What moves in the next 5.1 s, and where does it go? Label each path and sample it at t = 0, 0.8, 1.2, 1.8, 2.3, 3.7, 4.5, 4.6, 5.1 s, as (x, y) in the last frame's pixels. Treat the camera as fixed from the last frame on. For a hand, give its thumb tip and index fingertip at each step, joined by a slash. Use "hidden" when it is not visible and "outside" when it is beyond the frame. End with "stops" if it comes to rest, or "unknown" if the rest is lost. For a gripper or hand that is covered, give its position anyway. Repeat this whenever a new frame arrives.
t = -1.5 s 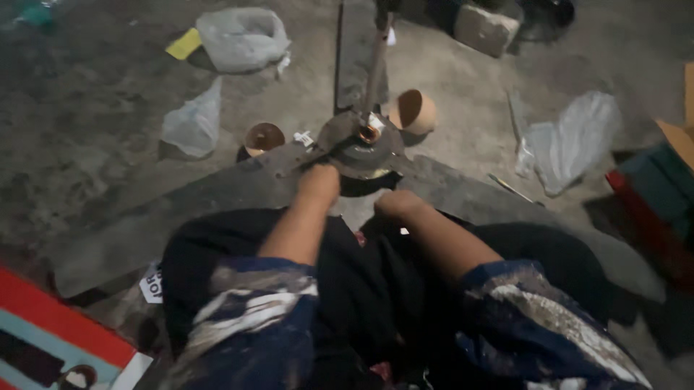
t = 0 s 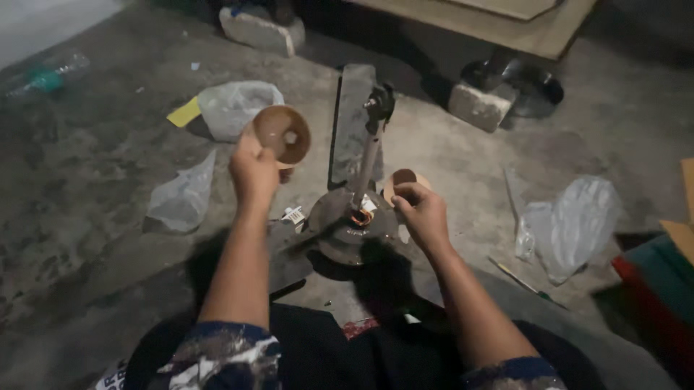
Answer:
tan fan canopy cup: (281, 135) (424, 151) (488, 207) (471, 224) stops
tan fan canopy cup: (406, 185) (406, 185) (406, 185) (406, 185) (407, 191) (457, 174) stops
left hand: (264, 157)/(261, 129) (400, 149)/(390, 122) (348, 160)/(336, 149) (353, 183)/(353, 155) (387, 167)/(371, 149) (368, 144)/(364, 160) (402, 182)/(378, 153) (386, 186)/(362, 163) (372, 186)/(374, 153)
right hand: (394, 198)/(396, 191) (457, 159)/(418, 140) (463, 200)/(486, 180) (425, 207)/(417, 186) (421, 202)/(423, 191) (372, 239)/(390, 193) (367, 204)/(366, 191) (367, 205)/(365, 194) (357, 208)/(363, 188)

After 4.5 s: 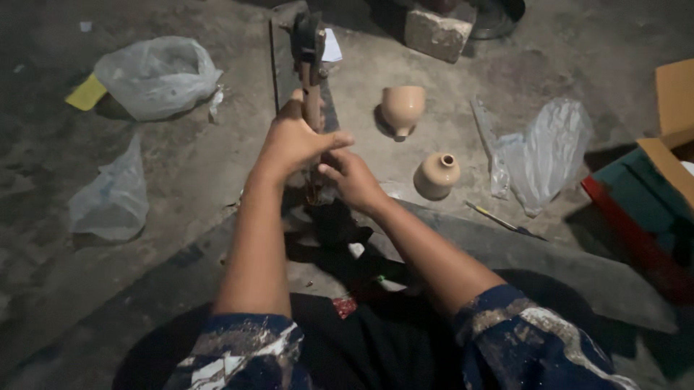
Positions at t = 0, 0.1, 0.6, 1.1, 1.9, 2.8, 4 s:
left hand: (349, 138)/(317, 110) (333, 146)/(301, 125) (317, 149)/(312, 110) (308, 145)/(306, 121) (311, 183)/(294, 154) (313, 168)/(274, 146) (307, 92)/(268, 45)
right hand: (320, 170)/(316, 155) (320, 170)/(316, 158) (309, 176)/(311, 152) (314, 176)/(305, 149) (380, 193)/(367, 175) (396, 158)/(396, 134) (361, 112)/(359, 118)

